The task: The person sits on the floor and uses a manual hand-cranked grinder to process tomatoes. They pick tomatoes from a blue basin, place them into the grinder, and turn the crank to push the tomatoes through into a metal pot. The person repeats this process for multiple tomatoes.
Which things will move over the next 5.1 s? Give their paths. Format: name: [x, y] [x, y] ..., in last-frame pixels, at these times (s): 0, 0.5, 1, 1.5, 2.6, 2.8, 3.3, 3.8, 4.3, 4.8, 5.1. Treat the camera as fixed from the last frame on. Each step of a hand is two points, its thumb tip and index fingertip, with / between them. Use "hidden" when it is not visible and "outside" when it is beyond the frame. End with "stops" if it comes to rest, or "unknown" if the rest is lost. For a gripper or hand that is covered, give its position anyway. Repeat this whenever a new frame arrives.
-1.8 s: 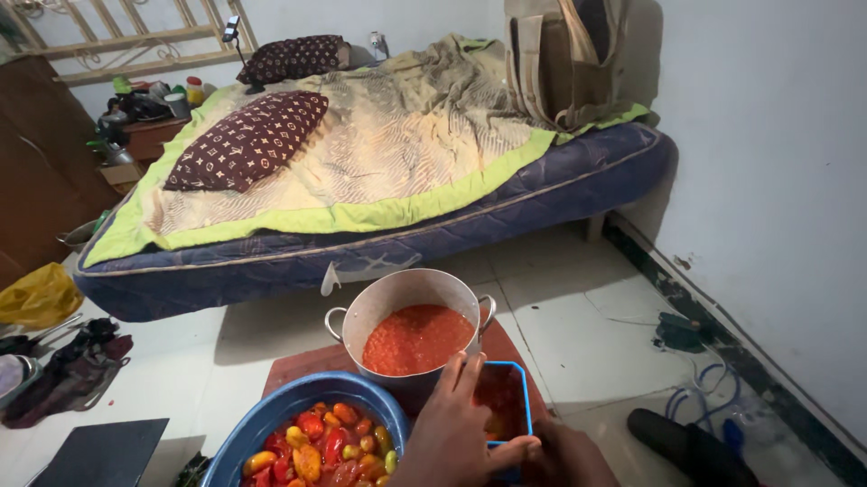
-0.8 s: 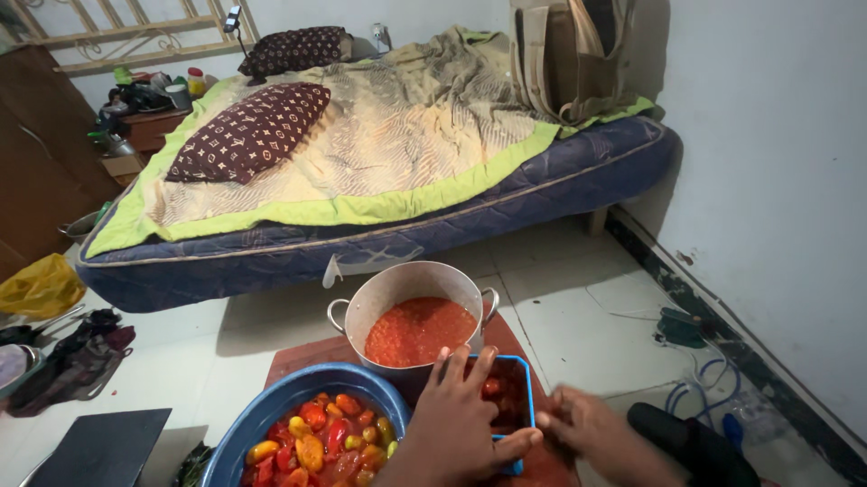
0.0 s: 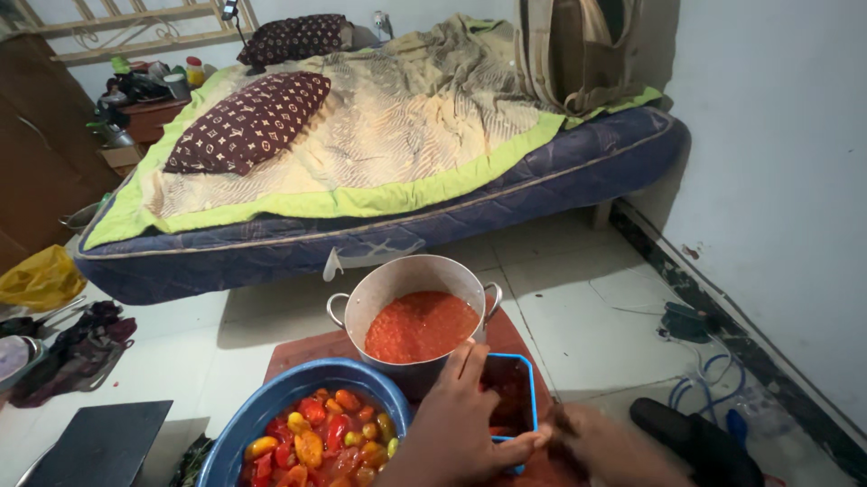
left hand: [542, 439]/[492, 406] [539, 443]/[500, 416] [539, 449]/[498, 420] [543, 459]/[489, 403] [545, 445]/[496, 401] [535, 445]/[483, 413] [537, 457]/[492, 393] [538, 447]/[485, 414] [532, 457]/[470, 407] [514, 465]/[470, 413] [513, 461]/[472, 404]
right hand: [547, 432]/[546, 427] [534, 415]/[522, 413] [535, 377]/[537, 388] [552, 422]/[558, 438] [542, 397]/[532, 417] [531, 445]/[531, 453] [528, 382]/[537, 399] [541, 409]/[546, 421] [529, 447]/[521, 446] [532, 387]/[542, 406] [529, 409]/[528, 422]

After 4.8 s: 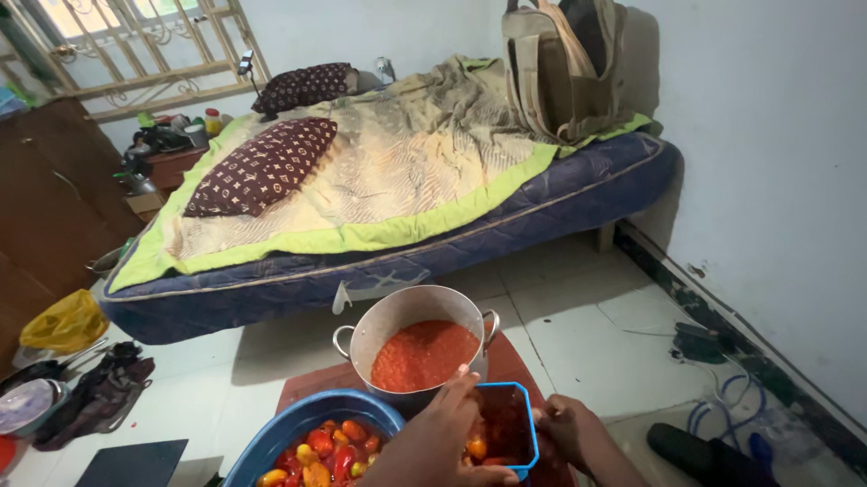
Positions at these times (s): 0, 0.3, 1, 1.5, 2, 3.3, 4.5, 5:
blue hand-cranked grinder: [501, 429] [497, 427] [500, 424] [497, 428] [506, 428] [505, 422] [513, 424] [516, 419]
left hand: [508, 484]/[467, 436] [510, 482]/[470, 428] [508, 460]/[451, 385] [513, 461]/[493, 431] [512, 461]/[486, 442] [523, 469]/[464, 438] [530, 463]/[474, 392] [530, 459]/[471, 437]
right hand: [531, 410]/[542, 429] [530, 433]/[531, 447] [539, 429]/[535, 442] [540, 410]/[545, 425] [540, 453]/[551, 467] [541, 445]/[538, 458] [535, 412]/[523, 419] [544, 402]/[551, 429]

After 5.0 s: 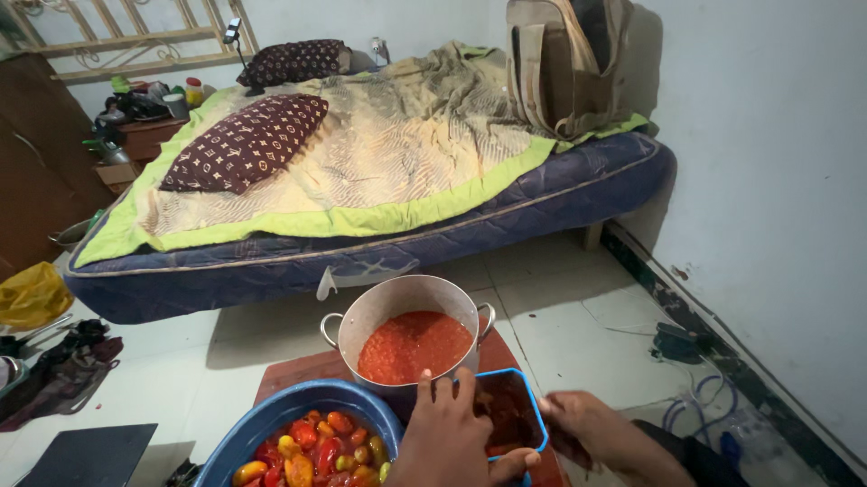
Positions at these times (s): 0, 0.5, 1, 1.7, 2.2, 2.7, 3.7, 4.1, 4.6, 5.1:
blue hand-cranked grinder: [508, 415] [511, 411] [508, 420] [507, 418] [510, 422] [545, 409] stops
left hand: [533, 460]/[469, 434] [533, 456]/[481, 433] [528, 466]/[476, 412] [529, 470]/[483, 430] [514, 422]/[490, 413] [378, 428]/[378, 387] outside/[293, 480] outside/[301, 456] outside/[310, 461] [304, 479]/[316, 459]
right hand: [542, 401]/[548, 429] [548, 456]/[535, 450] [532, 410]/[528, 426] [536, 409]/[535, 434] [531, 394]/[538, 415] [679, 375]/[683, 375] [357, 459]/[359, 440] [338, 453]/[334, 443] [335, 475]/[335, 460] [328, 476]/[329, 458]

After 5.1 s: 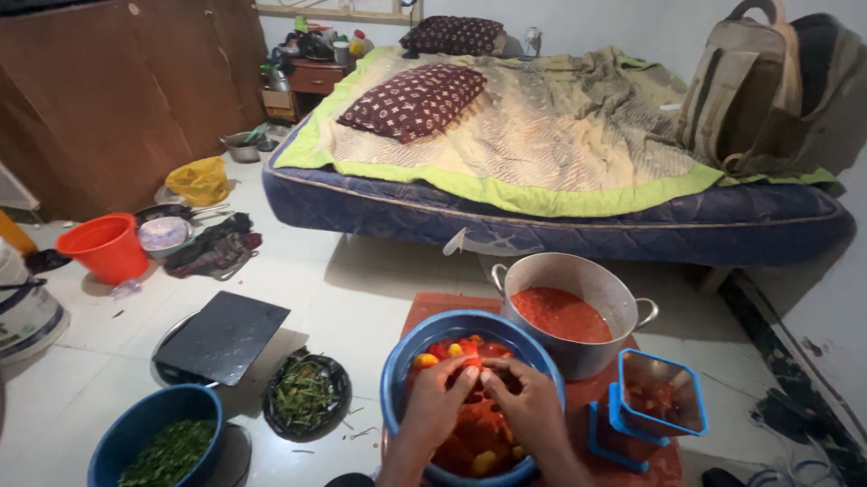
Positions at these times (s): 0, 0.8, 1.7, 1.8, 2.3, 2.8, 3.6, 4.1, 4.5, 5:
red tomato: [471, 365] [478, 377] [474, 375] [473, 374] [472, 366] [476, 372] [469, 371] [468, 372] [468, 372] [505, 363]
left hand: [475, 370]/[478, 360] [471, 394]/[484, 374] [482, 383]/[482, 371] [480, 384]/[479, 373] [471, 374]/[475, 362] [478, 383]/[479, 371] [474, 373]/[474, 364] [471, 376]/[463, 356] [474, 383]/[467, 358] [471, 384]/[466, 350]
right hand: [490, 376]/[486, 364] [492, 379]/[492, 375] [490, 376]/[490, 376] [489, 378]/[489, 377] [489, 376]/[486, 366] [489, 382]/[490, 377] [497, 354]/[501, 351] [338, 270]/[328, 253] [473, 358]/[471, 341] [515, 361]/[518, 349]

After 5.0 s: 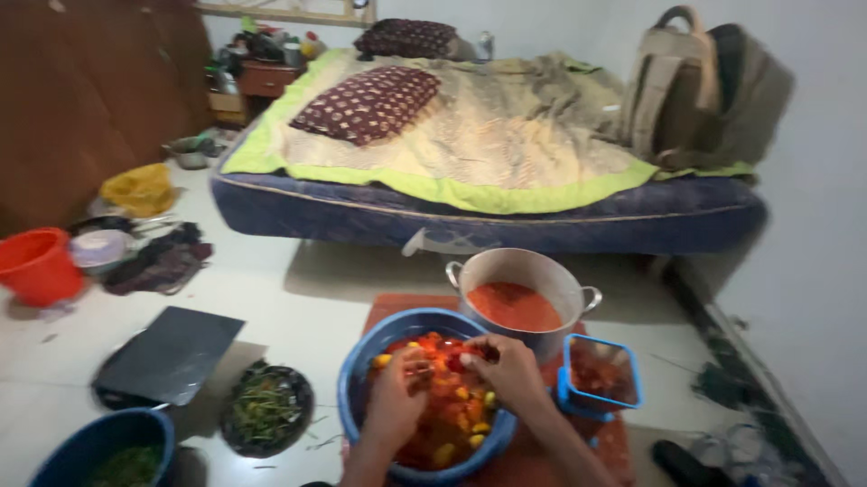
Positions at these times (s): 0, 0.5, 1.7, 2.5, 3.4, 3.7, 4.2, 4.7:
red tomato: [459, 360] hidden [585, 375] stops
orange-red tomato: hidden hidden hidden hidden [427, 356] [442, 358] [447, 350] [446, 345]
left hand: [426, 382]/[421, 350] [410, 374]/[404, 344] [405, 378]/[402, 345] [404, 381]/[402, 345] [428, 367]/[418, 359] [418, 374]/[414, 351] stops
right hand: [467, 357]/[471, 345] [594, 343]/[602, 324] [424, 377]/[430, 343] [439, 382]/[439, 363] [446, 346]/[443, 357] [447, 372]/[440, 340] [454, 360]/[445, 340] [451, 353]/[443, 335]

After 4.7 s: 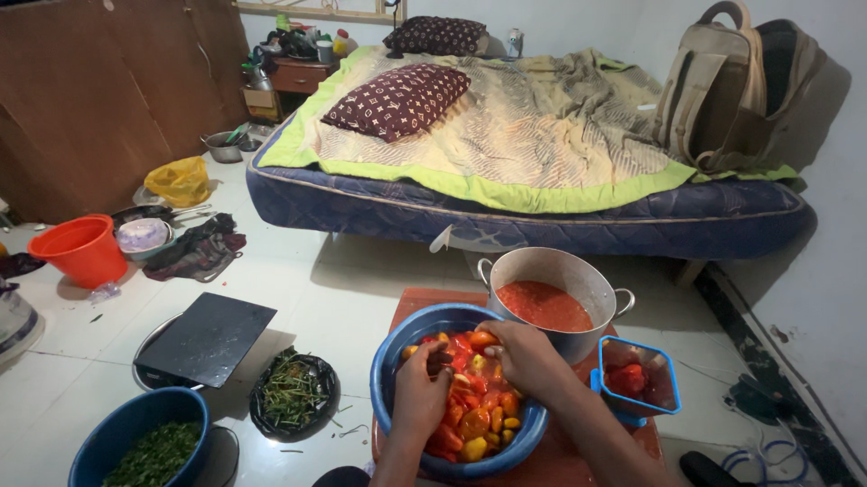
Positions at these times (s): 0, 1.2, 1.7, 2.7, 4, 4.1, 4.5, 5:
orange-red tomato: [482, 340] [617, 377] stops
long red tomato: hidden hidden hidden [469, 351] [554, 332] [608, 325] [640, 383] [640, 383]
left hand: [450, 369]/[444, 343] [438, 363]/[436, 340] [433, 366]/[432, 338] [463, 359]/[462, 352] [435, 361]/[433, 345] [429, 360]/[426, 341] [429, 369]/[427, 342] [420, 374]/[413, 340]
right hand: [487, 347]/[478, 329] [519, 335]/[511, 324] [461, 374]/[463, 357] [469, 334]/[476, 352] [544, 332]/[551, 324] [600, 326]/[615, 314] [545, 342]/[547, 329] [459, 371]/[461, 359]

